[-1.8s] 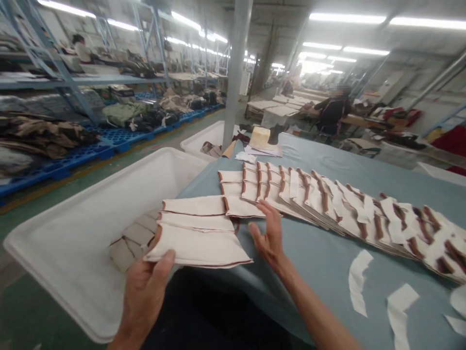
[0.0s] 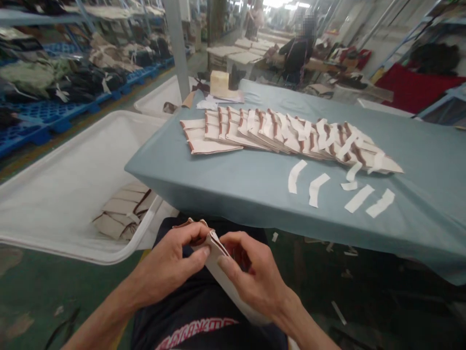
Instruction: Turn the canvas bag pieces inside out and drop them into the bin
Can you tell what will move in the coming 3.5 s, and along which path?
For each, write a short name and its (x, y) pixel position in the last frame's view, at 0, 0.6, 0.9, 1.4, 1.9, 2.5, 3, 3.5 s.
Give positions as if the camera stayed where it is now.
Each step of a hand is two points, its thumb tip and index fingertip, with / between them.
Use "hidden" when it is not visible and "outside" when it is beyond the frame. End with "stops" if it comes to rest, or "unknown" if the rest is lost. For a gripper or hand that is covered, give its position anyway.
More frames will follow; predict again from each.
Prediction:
cream canvas bag piece with brown lining: (222, 267) (234, 269) (228, 270) (194, 260) (191, 270) (186, 278) (189, 282) (196, 281)
left hand: (207, 248)/(214, 254) (222, 254)/(223, 269) (222, 243)/(215, 262) (196, 247)/(196, 267) (182, 248)/(184, 263) (181, 256)/(184, 272) (183, 250)/(191, 256) unknown
right hand: (219, 253)/(217, 251) (218, 245)/(231, 251) (217, 242)/(224, 250) (202, 252)/(202, 251) (193, 251)/(191, 234) (190, 248)/(194, 255) (201, 243)/(199, 251) (206, 259)/(209, 262)

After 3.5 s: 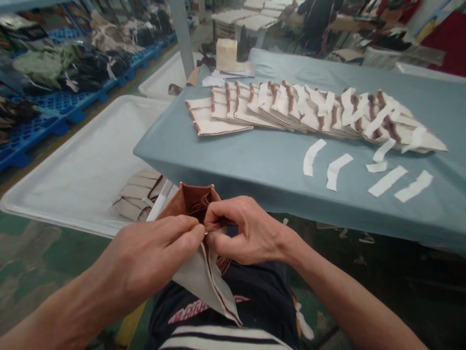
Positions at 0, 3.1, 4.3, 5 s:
cream canvas bag piece with brown lining: (204, 258) hidden (206, 246) (199, 241)
white fabric strip: (311, 157) (268, 160) (216, 206) (209, 226)
right hand: (213, 237)/(217, 240) (274, 154)/(263, 169) (211, 205)/(221, 213) (208, 212)/(218, 236)

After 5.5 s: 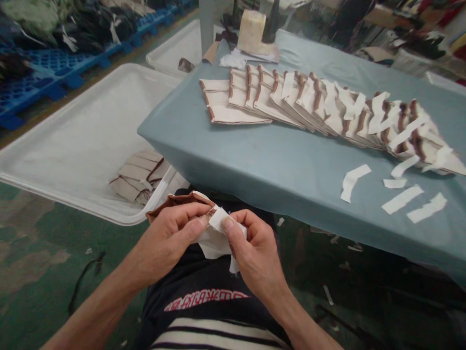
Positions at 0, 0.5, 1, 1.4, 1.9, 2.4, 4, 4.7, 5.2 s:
cream canvas bag piece with brown lining: (204, 228) (197, 225) (200, 226) (210, 233) (214, 236) (232, 268) (234, 270) (229, 278) (241, 274)
white fabric strip: (224, 225) (218, 224) (221, 225) (228, 234) (228, 229) (234, 277) (235, 279) (237, 293) (236, 348)
left hand: (216, 220)/(226, 223) (206, 209)/(213, 225) (215, 218)/(210, 222) (212, 212)/(204, 217) (213, 213)/(209, 218) (218, 236)/(214, 252) unknown
right hand: (219, 216)/(228, 235) (215, 214)/(220, 232) (213, 215)/(220, 232) (245, 201)/(235, 245) (252, 229)/(255, 243) (206, 260)/(225, 234) (234, 247)/(238, 245) (243, 254)/(237, 263) (244, 292)/(242, 294)

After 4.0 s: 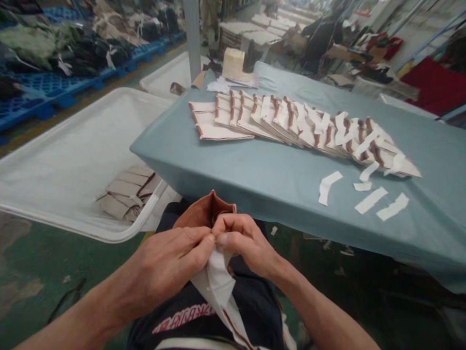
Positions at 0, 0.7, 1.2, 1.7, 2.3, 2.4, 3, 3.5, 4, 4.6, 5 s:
cream canvas bag piece with brown lining: (217, 267) (213, 274) (223, 270) (192, 278) (229, 266) (227, 266) (213, 282) (198, 288) (197, 287) (196, 283) (202, 283)
white fabric strip: (218, 275) (219, 287) (216, 332) (158, 314) (185, 290) (182, 293) (178, 322) (175, 332) (173, 330) (176, 327) (184, 325)
right hand: (217, 247)/(221, 246) (225, 252)/(221, 262) (226, 287)/(225, 289) (230, 246)/(236, 245) (243, 220)/(261, 231) (243, 220)/(258, 229) (223, 241)/(235, 238) (217, 234)/(218, 240) (214, 232)/(218, 240) (208, 228)/(213, 235) (217, 237)/(218, 241)

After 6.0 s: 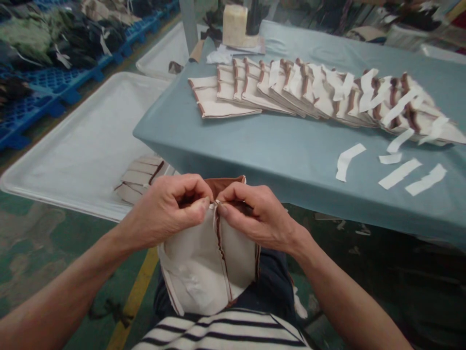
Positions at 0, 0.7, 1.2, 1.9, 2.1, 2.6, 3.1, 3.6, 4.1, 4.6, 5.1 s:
cream canvas bag piece with brown lining: (209, 251) (209, 251) (206, 255) (221, 230) (216, 222) (219, 229) (223, 222) (216, 226) (214, 237) (207, 252) (203, 254)
white fabric strip: (191, 283) (187, 284) (184, 291) (193, 271) (196, 265) (200, 254) (198, 245) (193, 251) (185, 269) hidden hidden
left hand: (202, 202)/(203, 213) (200, 207)/(206, 216) (210, 215)/(209, 222) (206, 196)/(207, 211) (217, 196)/(209, 212) (213, 184)/(219, 196) (210, 190)/(210, 207) (200, 203)/(218, 210) (209, 215)/(200, 230) (221, 219)/(199, 241) (215, 215)/(181, 238)
right hand: (218, 209)/(221, 217) (219, 207)/(220, 217) (223, 209)/(225, 217) (223, 206)/(223, 206) (219, 207)/(230, 200) (229, 195)/(234, 201) (225, 196)/(232, 209) (225, 208)/(230, 214) (223, 220)/(219, 228) (218, 223)/(228, 233) (239, 217)/(254, 228)

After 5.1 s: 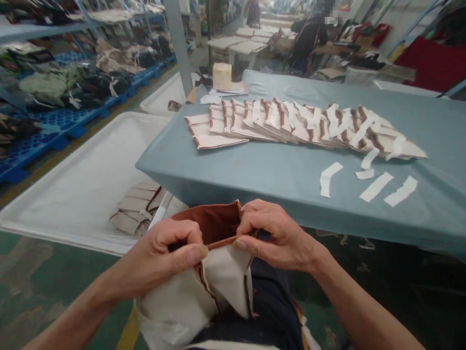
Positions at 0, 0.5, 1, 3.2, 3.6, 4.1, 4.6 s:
cream canvas bag piece with brown lining: (200, 277) (216, 250) (242, 263) (236, 275) (233, 274) (236, 262) (234, 269)
left hand: (209, 240)/(180, 264) (166, 215)/(160, 232) (238, 240)/(233, 239) (211, 245)/(223, 253) (224, 240)/(211, 261) (205, 235)/(191, 256) (197, 225)/(200, 232)
right hand: (230, 240)/(244, 250) (241, 230)/(260, 240) (249, 229)/(247, 238) (232, 244)/(234, 245) (231, 242)/(232, 250) (259, 221)/(262, 225) (238, 242)/(252, 244)

